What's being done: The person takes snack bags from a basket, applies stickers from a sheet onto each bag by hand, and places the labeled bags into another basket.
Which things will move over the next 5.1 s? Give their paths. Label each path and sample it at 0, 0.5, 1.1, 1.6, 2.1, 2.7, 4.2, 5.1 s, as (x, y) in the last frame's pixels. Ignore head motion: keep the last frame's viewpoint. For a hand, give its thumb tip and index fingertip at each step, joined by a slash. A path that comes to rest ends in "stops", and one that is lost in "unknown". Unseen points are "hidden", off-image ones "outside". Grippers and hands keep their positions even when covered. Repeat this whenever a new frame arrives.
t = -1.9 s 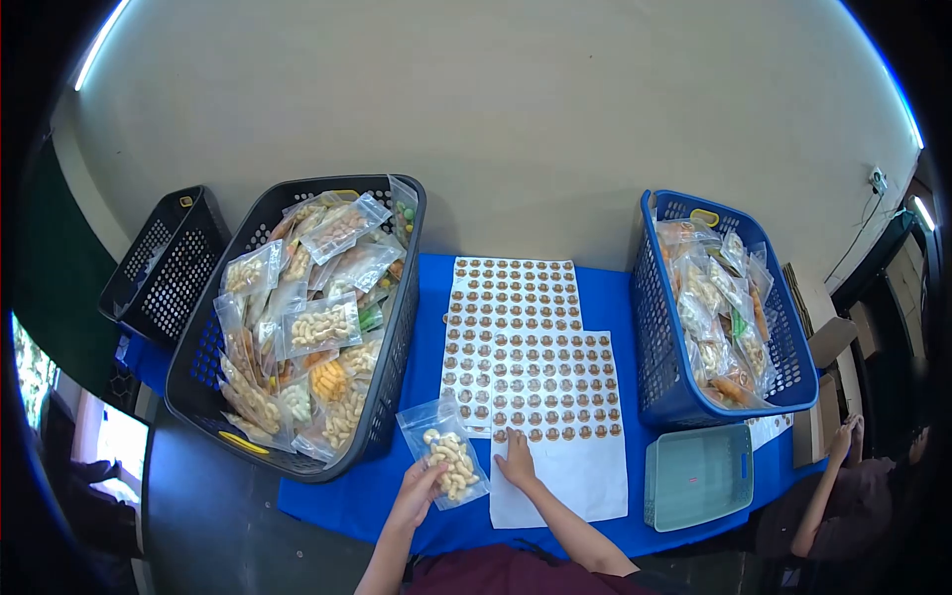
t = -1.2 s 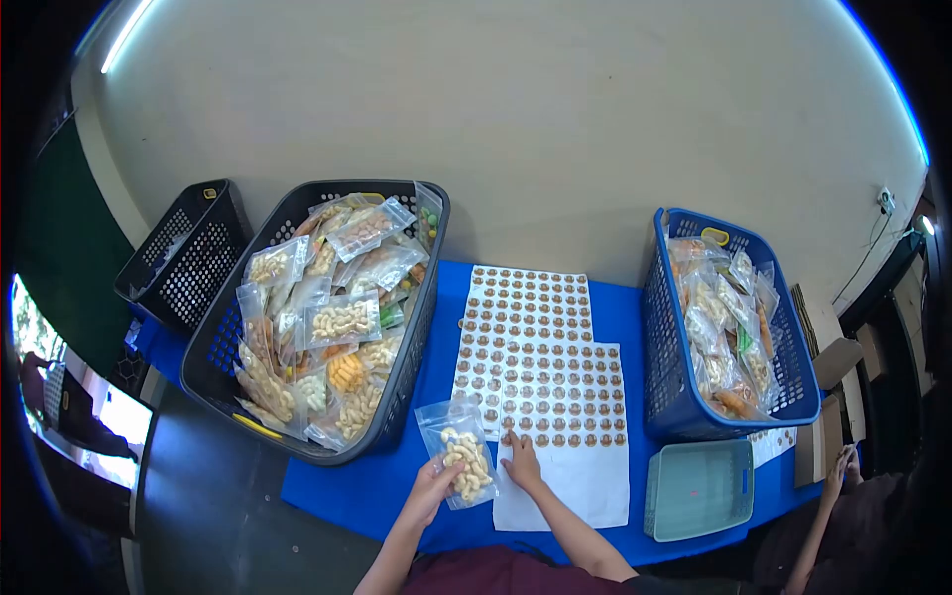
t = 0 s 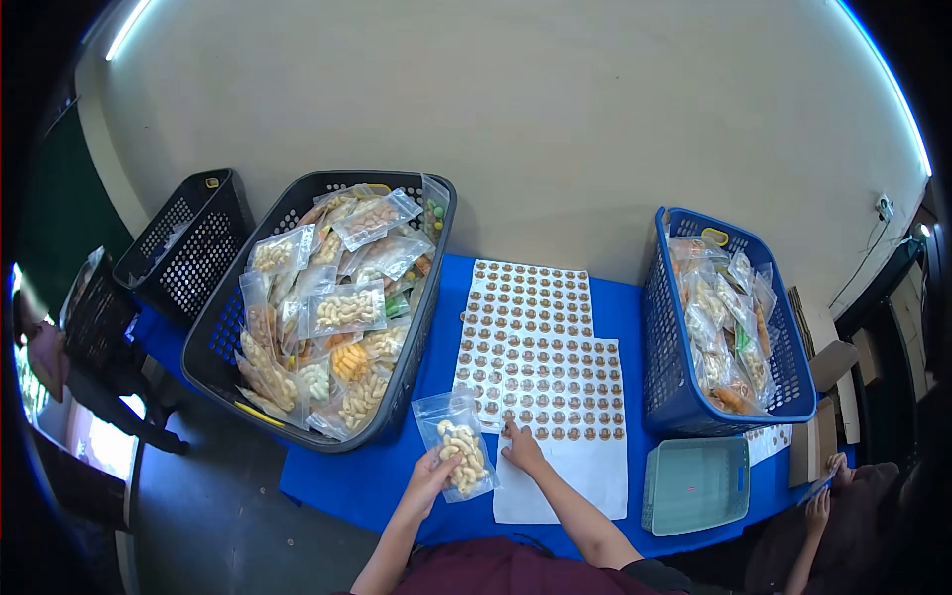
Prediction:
clear zip bag of pale curved snacks: (457, 448) (458, 439) (456, 441) (465, 445) (510, 461) (522, 477) (538, 465) (562, 478)
small round brown sticker: (507, 433) (510, 430) (509, 432) (525, 434) (535, 466) (526, 485) (539, 471) (561, 483)
left hand: (458, 456)/(461, 446) (459, 449)/(462, 442) (460, 449)/(460, 442) (467, 455)/(467, 443) (499, 461)/(509, 460) (513, 478)/(521, 474) (530, 474)/(531, 465) (558, 492)/(557, 473)
right hand: (505, 451)/(510, 422) (504, 440)/(506, 420) (507, 440)/(509, 429) (526, 447)/(532, 439) (543, 466)/(543, 444) (537, 481)/(556, 444) (549, 466)/(547, 457) (573, 478)/(570, 472)

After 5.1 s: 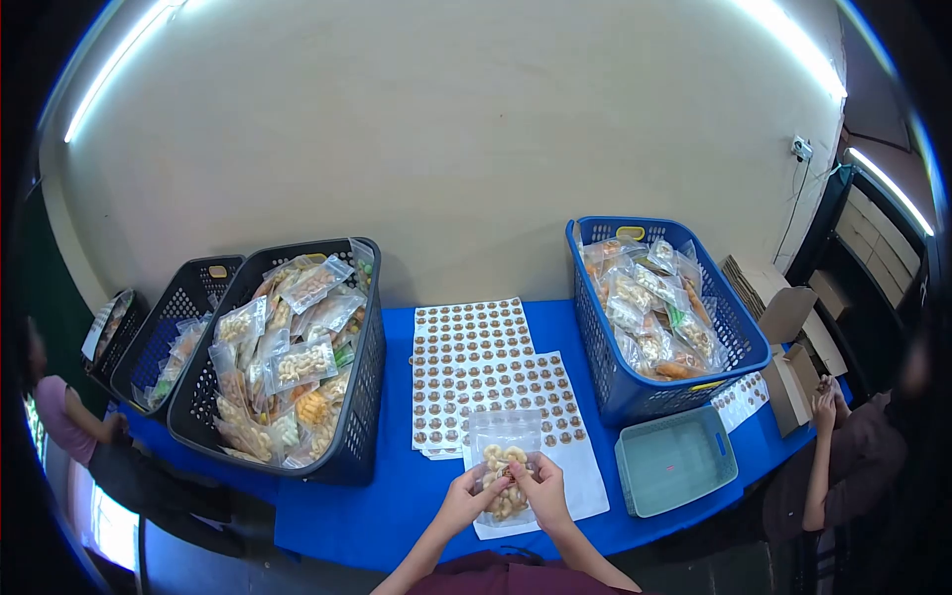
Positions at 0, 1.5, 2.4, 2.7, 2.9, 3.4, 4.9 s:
clear zip bag of pale curved snacks: (506, 469) (503, 468) (502, 465) (507, 474) (488, 485) (466, 480) (560, 492)
small round brown sticker: (507, 475) (503, 475) (508, 473) (515, 484) (497, 493) hidden hidden
left hand: (504, 481)/(503, 467) (496, 475)/(501, 470) (504, 480)/(503, 465) (508, 486)/(503, 469) (464, 446)/(475, 450) (473, 466)/(475, 464) (567, 460)/(565, 456)
right hand: (513, 465)/(512, 462) (504, 482)/(508, 461) (519, 468)/(523, 453) (520, 471)/(520, 472) (495, 484)/(498, 478) (491, 482)/(501, 467) (614, 480)/(616, 481)

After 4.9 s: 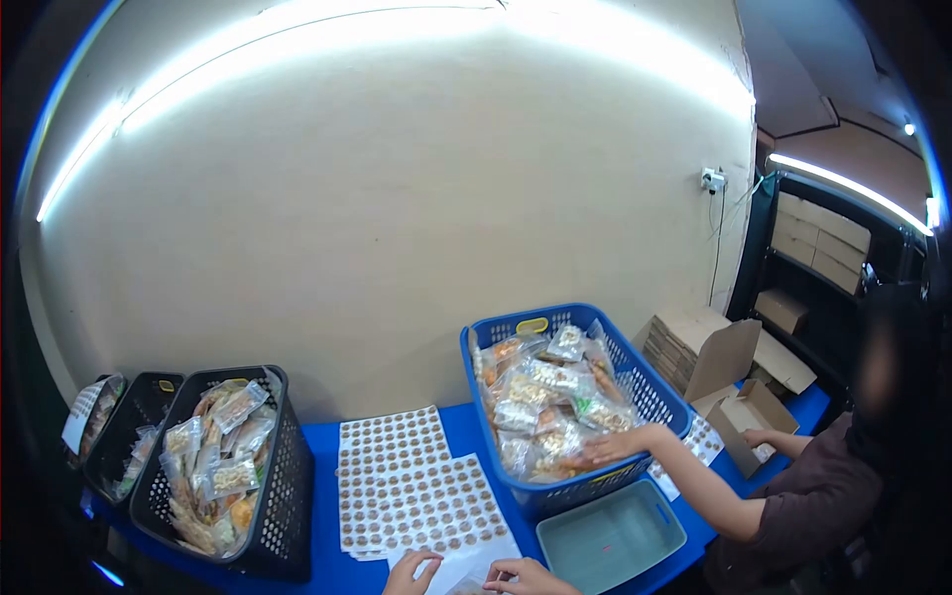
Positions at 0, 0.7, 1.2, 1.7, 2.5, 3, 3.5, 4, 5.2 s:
clear zip bag of pale curved snacks: (467, 588) (509, 589) (373, 569) (484, 588) (534, 555) (523, 525) (590, 442) stops
small round brown sticker: hidden hidden hidden (517, 592) (554, 555) (538, 531) hidden hidden hidden
left hand: (440, 564)/(441, 560) (508, 568)/(505, 570) (342, 574)/(341, 562) (479, 537)/(492, 539) (550, 584)/(557, 585) (526, 584)/(524, 572) (466, 593)/(466, 584) (355, 574)/(356, 564) (184, 530)/(185, 530)
right hand: (485, 582)/(494, 582) (516, 579)/(508, 576) outside/(536, 594) outside (573, 582)/(564, 588) (568, 554)/(560, 549) (582, 535)/(580, 542) (503, 581)/(511, 548) outside

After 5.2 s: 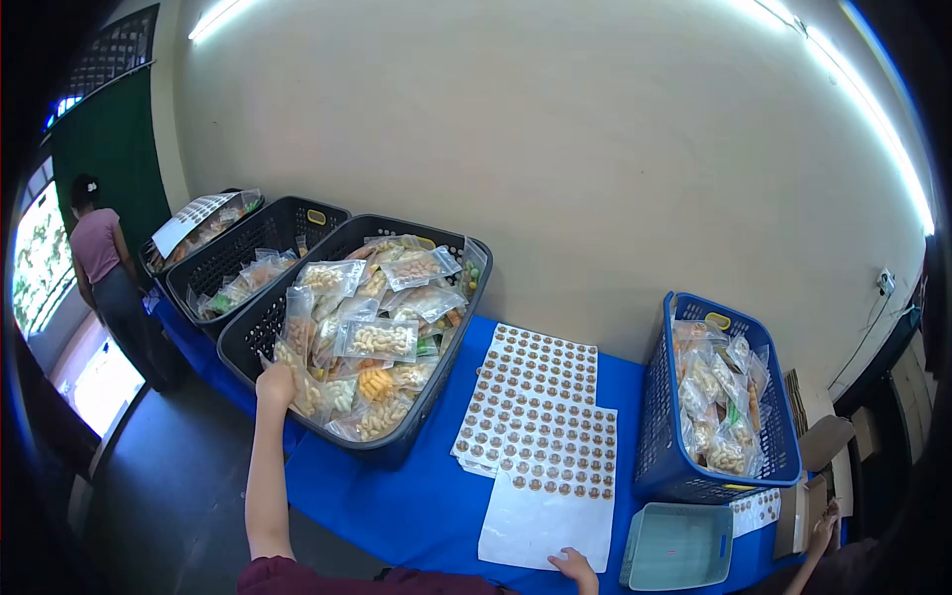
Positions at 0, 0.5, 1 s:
clear zip bag of tan snacks: (297, 387) (297, 387) (362, 381)
left hand: (289, 382)/(290, 382) (285, 383)/(285, 384) (324, 387)/(326, 388)

